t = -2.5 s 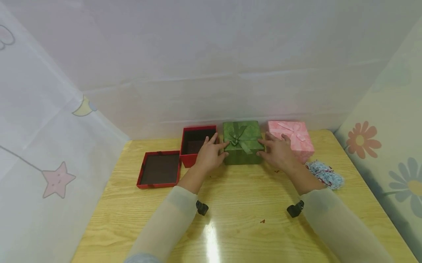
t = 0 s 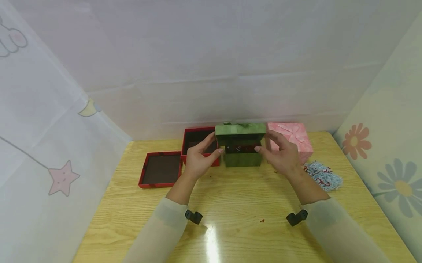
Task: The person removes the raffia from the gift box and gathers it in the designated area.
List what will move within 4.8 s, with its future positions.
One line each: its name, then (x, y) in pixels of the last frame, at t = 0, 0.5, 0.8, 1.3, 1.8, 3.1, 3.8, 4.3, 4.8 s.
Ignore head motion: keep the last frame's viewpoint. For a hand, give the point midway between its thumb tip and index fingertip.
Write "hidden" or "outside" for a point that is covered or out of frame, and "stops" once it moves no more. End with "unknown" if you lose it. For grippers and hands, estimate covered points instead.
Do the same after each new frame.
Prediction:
green gift box lid with bow: (241, 131) (239, 136) (238, 138) (237, 143) (235, 149) (219, 163) (209, 174) (205, 180) (205, 184)
left hand: (213, 142) (210, 143) (210, 143) (210, 148) (207, 155) (194, 172) (183, 185) (179, 190) (180, 193)
right hand: (256, 141) (255, 142) (254, 144) (254, 148) (249, 157) (233, 169) (223, 180) (218, 186) (217, 189)

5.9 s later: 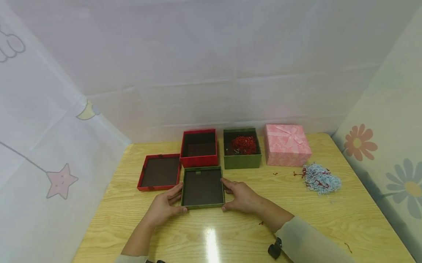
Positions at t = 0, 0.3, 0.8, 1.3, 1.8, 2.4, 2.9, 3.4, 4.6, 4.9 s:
left hand: (180, 196) (178, 194) (178, 185) (185, 178) (194, 170) (204, 159) (209, 151) (216, 150) (225, 148) (225, 148)
right hand: (216, 193) (217, 191) (220, 185) (223, 177) (228, 168) (234, 159) (239, 153) (242, 147) (241, 140) (239, 142)

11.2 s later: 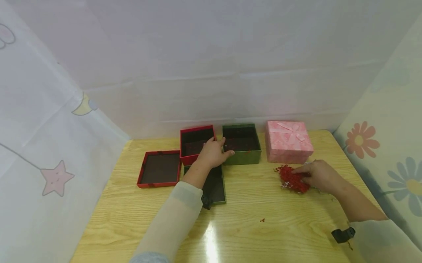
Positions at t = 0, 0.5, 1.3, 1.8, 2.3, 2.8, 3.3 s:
left hand: (224, 144) (224, 144) (224, 144) (230, 142) (245, 142) (258, 144) (267, 143)
right hand: (291, 176) (294, 178) (292, 177) (293, 166) (299, 155) (300, 151) (301, 146)

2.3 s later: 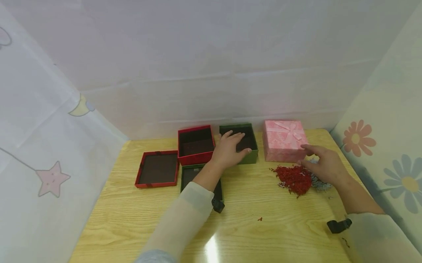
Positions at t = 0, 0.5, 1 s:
left hand: (242, 142) (255, 143) (264, 143)

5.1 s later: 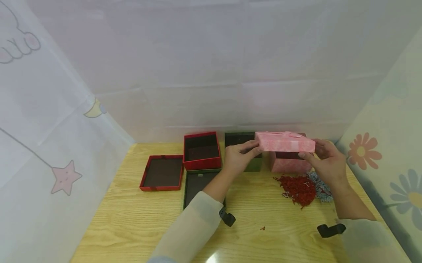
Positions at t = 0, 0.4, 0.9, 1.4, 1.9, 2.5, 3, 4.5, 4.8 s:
pink gift box lid with bow: (285, 142) (287, 139) (273, 147) (267, 150) (261, 154) (256, 163) (254, 174) (252, 187) (252, 188)
left hand: (255, 146) (253, 146) (246, 147) (239, 151) (234, 161) (230, 171) (228, 182) (228, 196) (230, 197)
right hand: (300, 146) (298, 146) (293, 151) (284, 158) (277, 165) (271, 172) (268, 182) (263, 193) (263, 194)

